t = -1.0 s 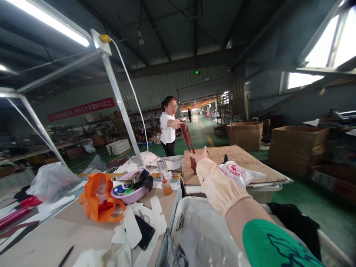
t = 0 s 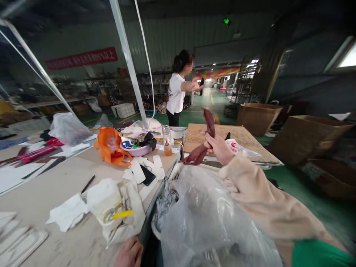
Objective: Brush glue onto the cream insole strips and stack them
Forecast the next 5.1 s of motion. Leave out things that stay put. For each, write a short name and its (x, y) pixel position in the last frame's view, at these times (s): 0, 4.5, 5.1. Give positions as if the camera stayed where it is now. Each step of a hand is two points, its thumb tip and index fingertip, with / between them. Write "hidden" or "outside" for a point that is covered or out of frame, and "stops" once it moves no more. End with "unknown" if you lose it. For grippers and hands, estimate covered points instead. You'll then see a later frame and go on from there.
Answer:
yellow glue brush: (121, 215) (89, 230) (110, 228)
right hand: (204, 132)/(201, 135) (88, 225)/(106, 213) (106, 225)/(118, 221)

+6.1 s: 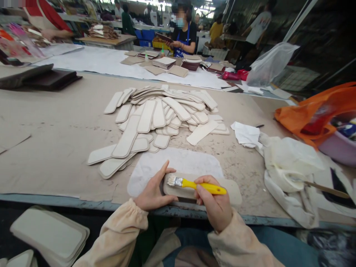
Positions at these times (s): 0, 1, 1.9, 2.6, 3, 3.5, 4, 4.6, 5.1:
yellow glue brush: (196, 185) (262, 196) (199, 194) (263, 208) (285, 212) (294, 207) (302, 203) (294, 195) (307, 196)
left hand: (176, 199)/(167, 161) (175, 193)/(167, 161) (176, 199)/(168, 162) (174, 194)/(169, 162) (175, 192)/(169, 162) (173, 197)/(166, 163) (166, 146)/(164, 141) (198, 141)/(192, 137) (209, 134)/(204, 127)
right hand: (198, 186)/(196, 184) (264, 196)/(259, 194) (202, 194)/(199, 192) (266, 207)/(261, 205) (285, 209)/(278, 205) unknown

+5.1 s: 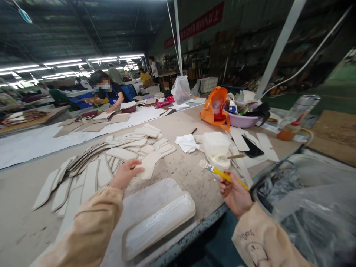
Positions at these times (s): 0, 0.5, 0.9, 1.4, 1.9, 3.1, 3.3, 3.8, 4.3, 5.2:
yellow glue brush: (222, 175) (211, 197) (193, 197) (182, 192) (174, 205) (196, 191) (195, 193) (189, 183) (184, 169) (202, 166)
cream insole strip: (147, 165) (185, 242) (163, 234) (159, 222) (154, 227) (159, 222) (158, 223) (157, 219) (172, 217) (193, 206)
beige insole backing strip: (159, 224) (159, 224) (159, 224) (159, 224) (159, 224) (160, 227) (159, 227) (157, 224) (175, 219) (200, 208)
left hand: (145, 169)/(142, 165) outside/(153, 264) (130, 262)/(126, 240) (129, 242)/(122, 229) (132, 239)/(129, 231) (134, 238)/(132, 224) (134, 238)/(132, 225) (142, 230)/(141, 208) (173, 212)/(171, 206) (196, 225)/(202, 218)
right hand: (232, 175)/(227, 174) (217, 217)/(217, 204) (183, 211)/(191, 202) (175, 203)/(179, 195) (174, 223)/(171, 221) (187, 202)/(191, 196) (188, 202)/(191, 197) (180, 196)/(188, 188) (172, 181)/(183, 173) (193, 172)/(201, 167)

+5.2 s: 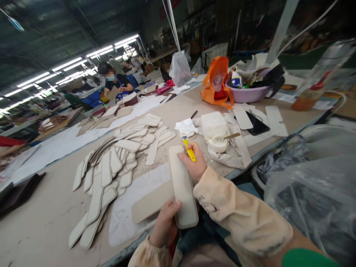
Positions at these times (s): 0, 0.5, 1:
cream insole strip: (182, 185) (183, 194) (184, 195)
beige insole backing strip: (184, 187) (183, 196) (183, 197)
left hand: (182, 201)/(190, 195) (182, 211)/(188, 201) (185, 219)/(189, 203)

